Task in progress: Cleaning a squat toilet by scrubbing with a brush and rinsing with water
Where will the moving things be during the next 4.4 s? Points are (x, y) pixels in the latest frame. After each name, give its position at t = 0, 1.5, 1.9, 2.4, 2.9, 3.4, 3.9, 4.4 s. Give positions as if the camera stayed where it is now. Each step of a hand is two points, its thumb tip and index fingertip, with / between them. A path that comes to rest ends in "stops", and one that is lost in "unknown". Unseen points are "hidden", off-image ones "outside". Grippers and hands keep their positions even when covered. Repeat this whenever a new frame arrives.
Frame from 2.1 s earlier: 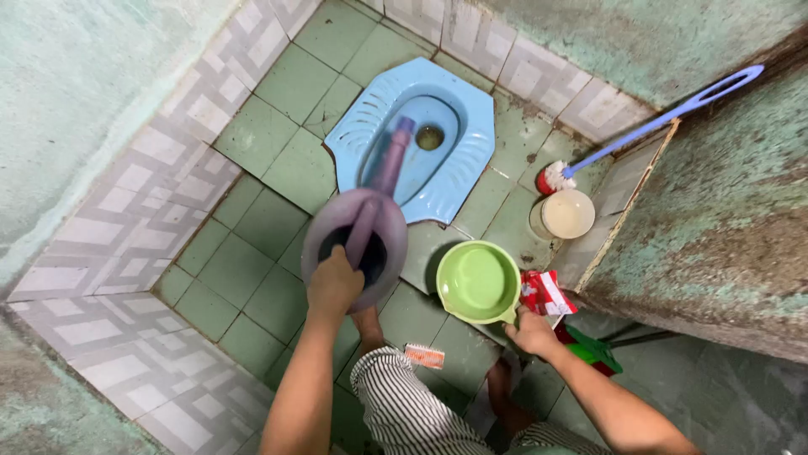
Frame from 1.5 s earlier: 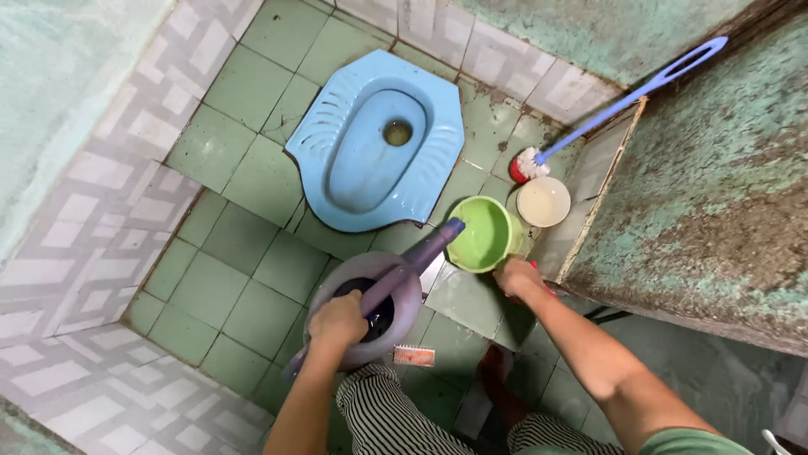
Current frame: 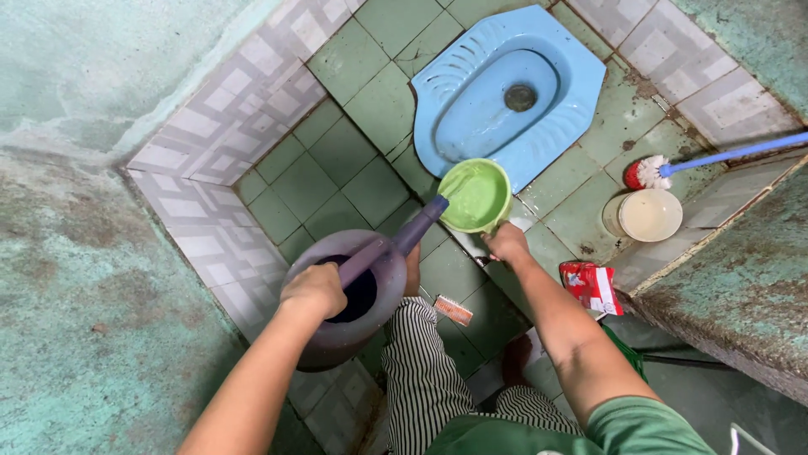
purple watering can: (346, 293) (338, 283) (337, 293) (356, 295) (370, 288) (419, 255) (448, 199) (442, 205)
green plastic water dipper: (475, 196) (472, 81) outside (544, 195) (554, 244) stops
left hand: (332, 294)/(331, 278) (335, 313)/(326, 310) (340, 326)/(330, 326) (365, 327)/(355, 327) (374, 318)/(361, 310) (433, 282)/(434, 237) (527, 208)/(547, 184) (509, 205)/(524, 174)
right hand: (482, 236)/(493, 232) (457, 136)/(460, 144) (478, 15)/outside (538, 245)/(538, 249) (526, 273)/(545, 254) (487, 257)/(432, 261) (540, 225)/(472, 236) (532, 218)/(465, 239)

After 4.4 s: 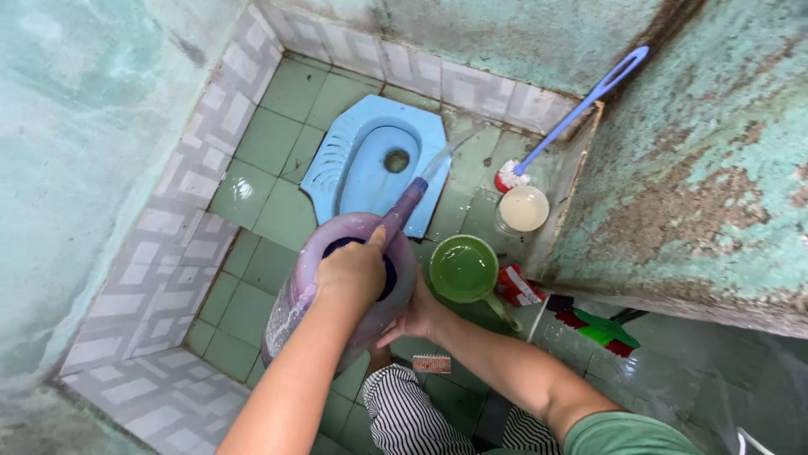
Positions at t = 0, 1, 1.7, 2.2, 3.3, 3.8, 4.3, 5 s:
purple watering can: (333, 283) (285, 454) outside (170, 375) hidden hidden (266, 364) (268, 367)
blue-handled toilet brush: (568, 120) (568, 120) (568, 120) (568, 120) (568, 120) (578, 111) (568, 99) (350, 281)
left hand: (369, 262)/(377, 232) (210, 419)/(192, 401) (140, 434)/(121, 425) (7, 302)/(17, 314) unknown
right hand: (420, 258)/(383, 299) (273, 361)/(297, 404) (220, 366)/(252, 412) (162, 263)/(175, 334) (580, 120)/(578, 103) (599, 90)/(599, 82) (585, 64)/(595, 61) (422, 326)/(421, 319)

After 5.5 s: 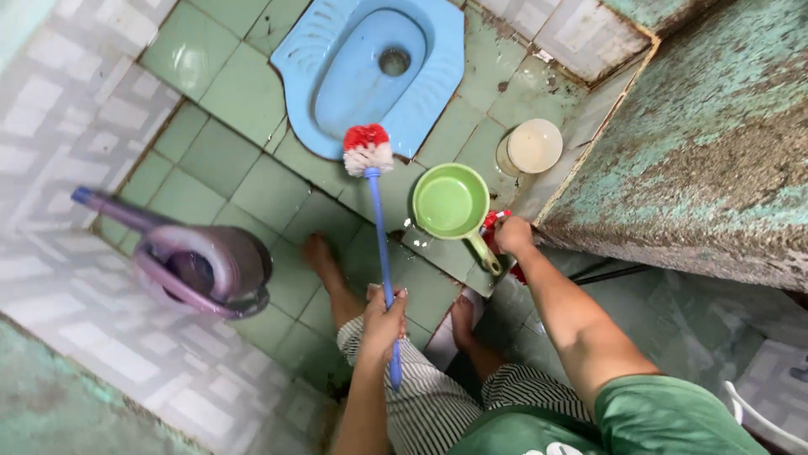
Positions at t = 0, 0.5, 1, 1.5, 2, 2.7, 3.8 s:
blue-handled toilet brush: (381, 246) (410, 249) (446, 229) (375, 265) (329, 289) (413, 361) (393, 368)
red detergent bag: (495, 231) (530, 240) (480, 294) (458, 332) (451, 308) (486, 160) (445, 168)
left hand: (400, 292)/(401, 292) (438, 284)/(434, 286) (466, 278)/(458, 258) (417, 297)/(422, 307) (389, 320)/(387, 295) (417, 383)/(440, 377) (412, 394)/(433, 395)
right hand: (493, 230)/(497, 229) (537, 246)/(540, 244) (486, 282)/(481, 281) (502, 271)/(482, 256) (478, 300)/(448, 306) (493, 181)/(517, 139) (464, 185)/(472, 149)

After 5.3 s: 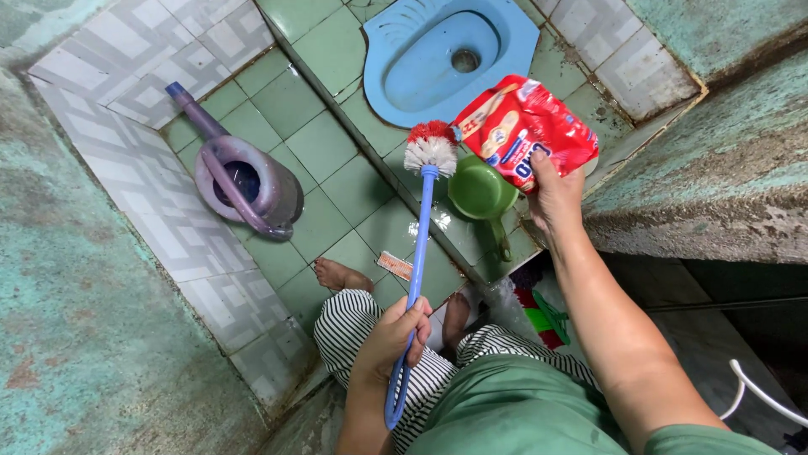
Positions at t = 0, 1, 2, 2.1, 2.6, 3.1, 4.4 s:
blue-handled toilet brush: (419, 259) (421, 188) (459, 219) (468, 226) (445, 233) (423, 237) (501, 121)
red detergent bag: (524, 131) (482, 223) (480, 264) (485, 271) (550, 257) (518, 232) (522, 227)
left hand: (424, 301)/(430, 315) (466, 242)/(449, 226) (472, 268)/(467, 273) (479, 274)/(475, 274) (460, 266)/(456, 261) (432, 256)/(444, 263) (419, 216)/(419, 218)
right hand: (532, 154)/(544, 134) (505, 230)/(469, 230) (485, 267)/(486, 242) (493, 269)/(492, 263) (559, 265)/(559, 268) (540, 232)/(541, 239) (499, 160)/(504, 140)

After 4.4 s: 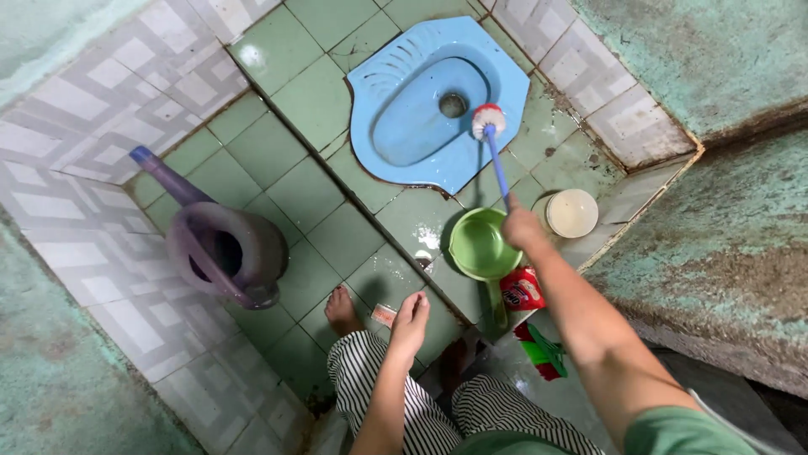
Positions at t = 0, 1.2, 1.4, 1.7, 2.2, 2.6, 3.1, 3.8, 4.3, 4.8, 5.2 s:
blue-handled toilet brush: (502, 183) (494, 214) (490, 199) (500, 213) (467, 233) (419, 230) (363, 177) (344, 137) (343, 117) (346, 116) (386, 77)
left hand: (424, 295)/(422, 290) (520, 221)/(522, 235) (503, 222)/(512, 230) (507, 231)/(512, 235) (486, 257)/(491, 262) (438, 262)/(442, 261) (379, 215)/(388, 216) (350, 152)/(353, 147) (345, 128)/(354, 133) (351, 139)/(356, 139) (380, 101)/(381, 110)
right hand: (503, 226)/(506, 201) (518, 254)/(525, 224) (499, 249)/(506, 221) (498, 256)/(506, 229) (486, 285)/(493, 259) (444, 295)/(443, 261) (367, 225)/(383, 204) (335, 182)/(348, 167) (341, 165)/(353, 151) (342, 110)/(356, 136) (349, 143)/(384, 118)

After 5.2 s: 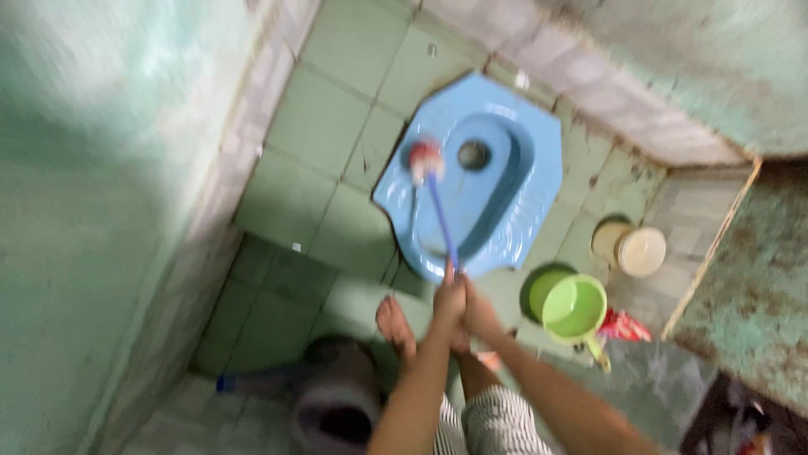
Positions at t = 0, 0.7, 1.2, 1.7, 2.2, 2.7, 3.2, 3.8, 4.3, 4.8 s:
blue-handled toilet brush: (444, 227) (437, 196) (436, 203) (450, 182) (459, 171) (458, 177) (454, 194) (449, 250) (513, 294) (535, 331)
left hand: (462, 270)/(452, 259) (455, 237)/(447, 227) (452, 252)/(444, 242) (458, 242)/(452, 229) (463, 220)/(458, 207) (463, 222)/(458, 212) (463, 237)/(456, 226) (457, 295)/(446, 278) (492, 328)/(483, 306) (533, 358)/(517, 331)
right hand: (450, 323)/(462, 271) (453, 272)/(457, 239) (455, 290)/(455, 256) (458, 265)/(464, 236) (458, 252)/(468, 211) (462, 255)/(468, 219) (459, 264)/(468, 236) (441, 330)/(451, 298) (496, 361)/(511, 328) (510, 394)/(529, 353)

